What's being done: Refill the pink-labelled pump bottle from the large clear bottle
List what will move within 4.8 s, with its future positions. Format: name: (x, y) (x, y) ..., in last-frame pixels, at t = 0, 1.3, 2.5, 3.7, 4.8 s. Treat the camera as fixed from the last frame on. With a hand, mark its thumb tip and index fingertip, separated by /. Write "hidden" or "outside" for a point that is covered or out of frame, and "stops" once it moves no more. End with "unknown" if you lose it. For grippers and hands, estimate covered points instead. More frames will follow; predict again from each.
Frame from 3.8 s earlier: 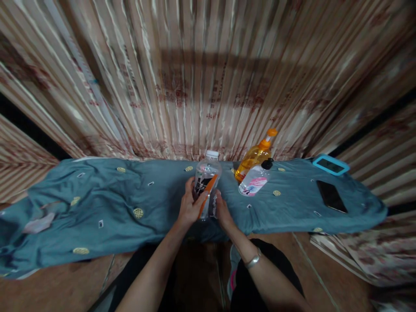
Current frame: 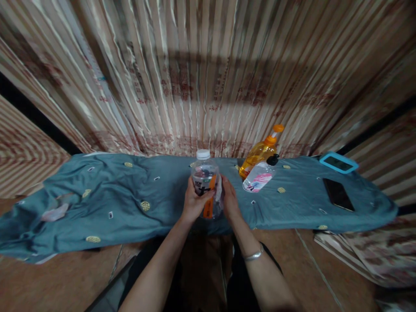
large clear bottle with white cap: (206, 183) (186, 182) (179, 174) (207, 179) (209, 177)
white wiping tissue: (219, 189) hidden (205, 205) (219, 193) (225, 188)
left hand: (215, 189)/(201, 175) (192, 180)/(182, 175) (195, 180)/(174, 168) (216, 193)/(198, 171) (215, 189)/(200, 172)

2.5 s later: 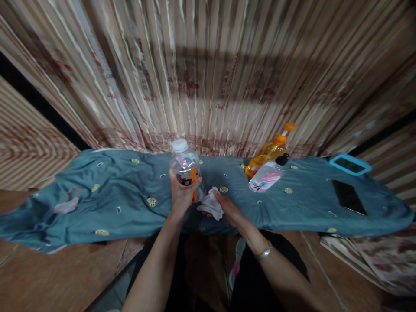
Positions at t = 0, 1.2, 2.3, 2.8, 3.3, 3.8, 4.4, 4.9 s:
large clear bottle with white cap: (186, 172) (214, 178) (216, 176) (225, 183) (228, 183) (230, 187) (239, 195) (223, 182)
white wiping tissue: (211, 204) (225, 192) (232, 187) (238, 179) (239, 184) (244, 188) (239, 172) (232, 171)
left hand: (201, 178)/(180, 166) (223, 192)/(205, 169) (222, 188)/(206, 170) (233, 200)/(223, 179) (235, 200)/(224, 179) (236, 205)/(225, 181) (244, 217)/(235, 191) (228, 199)/(213, 175)
right hand: (213, 188)/(204, 198) (218, 182)/(210, 182) (233, 171)/(220, 168) (233, 176)/(235, 157) (235, 175)/(239, 161) (240, 179)/(240, 164) (244, 160)/(225, 159) (240, 159)/(223, 162)

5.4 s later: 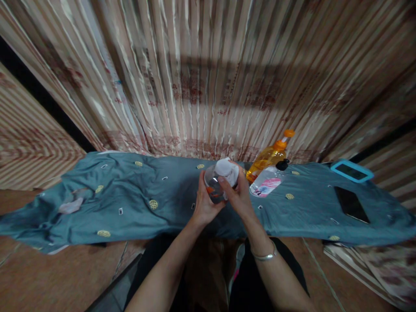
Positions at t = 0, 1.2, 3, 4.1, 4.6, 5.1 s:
large clear bottle with white cap: (218, 180) (202, 177) (204, 174) (194, 171) (196, 173) (199, 175)
white wiping tissue: (230, 175) (209, 178) (221, 192) (207, 204) (204, 207) (214, 189)
left hand: (227, 199)/(203, 171) (215, 188)/(193, 167) (216, 185)/(202, 172) (206, 182)/(180, 164) unknown
right hand: (220, 178)/(227, 162) (213, 184)/(216, 173) (222, 176)/(211, 181) (205, 187)/(198, 190) (203, 192)/(201, 202) (211, 192)/(210, 181)

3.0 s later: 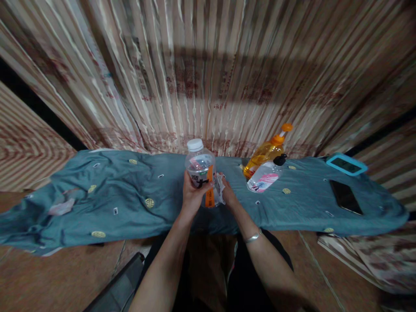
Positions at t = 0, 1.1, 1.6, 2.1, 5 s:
large clear bottle with white cap: (201, 172) (190, 168) (193, 170) (196, 173) (179, 168)
white wiping tissue: (219, 189) (205, 201) (202, 205) (211, 186) (216, 192)
left hand: (213, 182)/(199, 169) (203, 179)/(176, 162) unknown
right hand: (219, 173)/(209, 178) (202, 185)/(196, 188) (201, 190)/(199, 200) (208, 190)/(207, 178) (227, 176)/(215, 184)

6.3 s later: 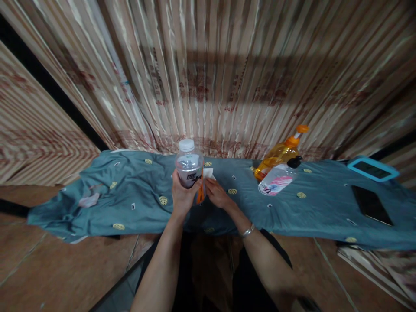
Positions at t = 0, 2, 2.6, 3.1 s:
large clear bottle with white cap: (190, 169) hidden (164, 170) (159, 171)
white wiping tissue: (208, 175) (209, 204) (202, 166) (232, 165)
right hand: (205, 189)/(200, 181) (214, 220)/(203, 206) (203, 173)/(199, 166) (231, 170)/(233, 160)

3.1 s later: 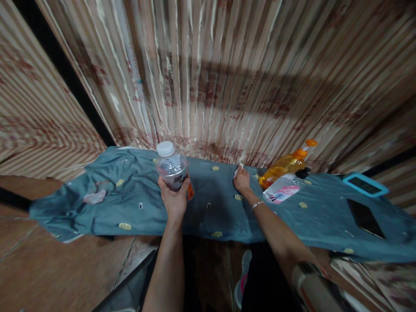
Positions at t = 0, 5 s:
white wiping tissue: (238, 171) (213, 173)
right hand: (237, 176)/(239, 166) (211, 183)/(207, 176)

